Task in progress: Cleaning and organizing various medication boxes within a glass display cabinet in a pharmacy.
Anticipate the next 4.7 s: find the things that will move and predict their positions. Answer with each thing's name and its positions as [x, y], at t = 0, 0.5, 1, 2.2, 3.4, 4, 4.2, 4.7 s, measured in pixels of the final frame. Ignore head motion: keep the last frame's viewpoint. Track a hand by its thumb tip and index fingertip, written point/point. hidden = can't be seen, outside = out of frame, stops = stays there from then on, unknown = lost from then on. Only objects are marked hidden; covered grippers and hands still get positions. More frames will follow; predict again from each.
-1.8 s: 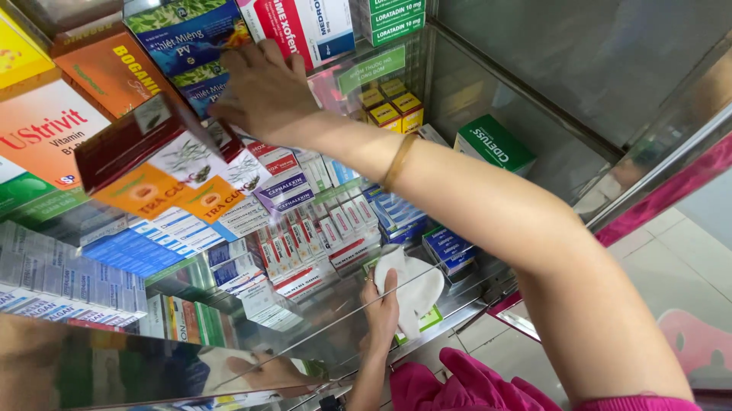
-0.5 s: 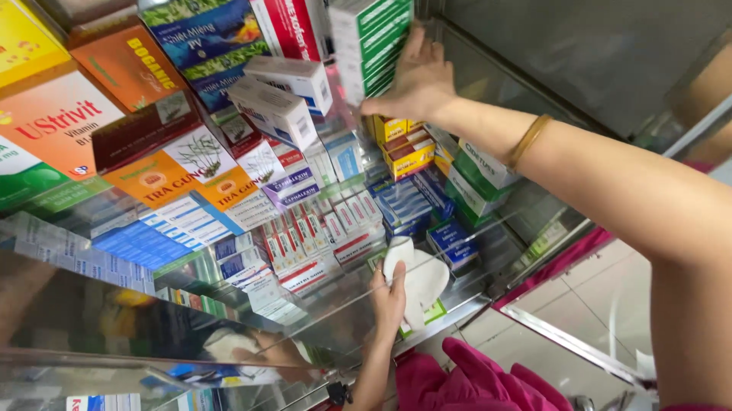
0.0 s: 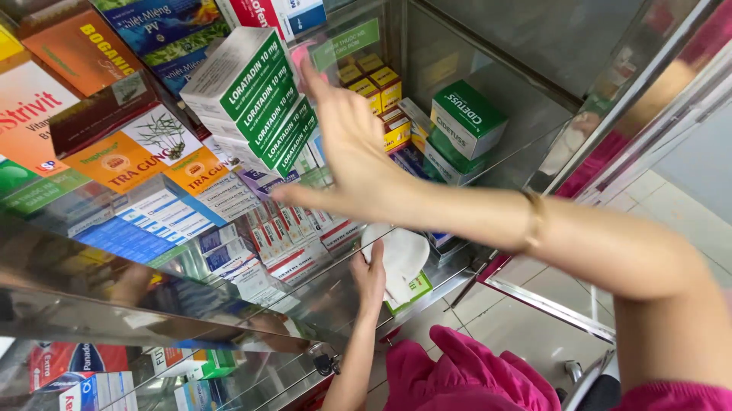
white cleaning cloth: [400, 256] [422, 250] [384, 10] [387, 84] [369, 276] [381, 275] [378, 276] [411, 252]
left hand: [378, 244]/[373, 234] [383, 281]/[404, 246] [423, 264]/[435, 263] [433, 273]/[440, 275] [482, 322]/[487, 300] [520, 373]/[510, 323] [512, 352]/[495, 301] [454, 317]/[443, 304]
right hand: [286, 206]/[316, 79] [441, 286]/[417, 250] [390, 8]/outside [426, 96]/[388, 91] [407, 291]/[384, 274] [391, 270]/[377, 258] [388, 273]/[374, 264] [429, 263]/[410, 248]

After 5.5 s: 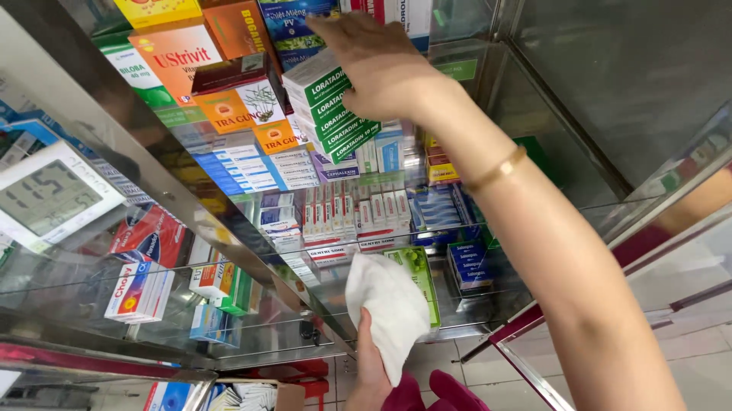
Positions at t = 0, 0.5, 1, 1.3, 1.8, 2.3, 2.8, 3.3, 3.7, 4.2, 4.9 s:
white cleaning cloth: [389, 306] [375, 302] [395, 304] [389, 293] [381, 294] [388, 281] [365, 288] [360, 264] [363, 262] [361, 254] [361, 252]
green-white Loratadin box: [320, 78] [350, 113] [419, 285] [406, 301] [404, 304] [410, 313] [407, 305] [450, 106] [454, 81] [449, 45] [445, 37]
left hand: [361, 310]/[390, 293] [349, 312]/[374, 294] [370, 314]/[386, 281] [395, 287]/[358, 259] [391, 287]/[372, 269] [403, 290]/[376, 265] [379, 288]/[368, 275] [365, 263]/[360, 253] [370, 263]/[367, 255] stops
right hand: [354, 89]/[317, 16] [397, 162]/[381, 91] [409, 297]/[434, 259] [403, 317]/[421, 283] [404, 319]/[404, 288] [419, 307]/[410, 295] [415, 304]/[408, 295] [479, 134]/[469, 88] [479, 82]/[467, 59] [470, 54]/[451, 46] [405, 28]/[405, 8]

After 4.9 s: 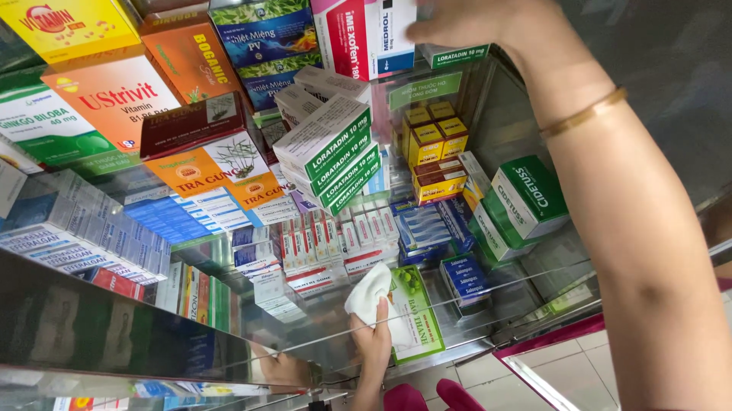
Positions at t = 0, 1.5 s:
white cleaning cloth: [369, 293] [379, 313]
green-white Loratadin box: [324, 136] [424, 352]
left hand: [382, 300]/[374, 290] [395, 337]/[412, 319]
right hand: [408, 45]/[402, 20] [434, 360]/[424, 328]

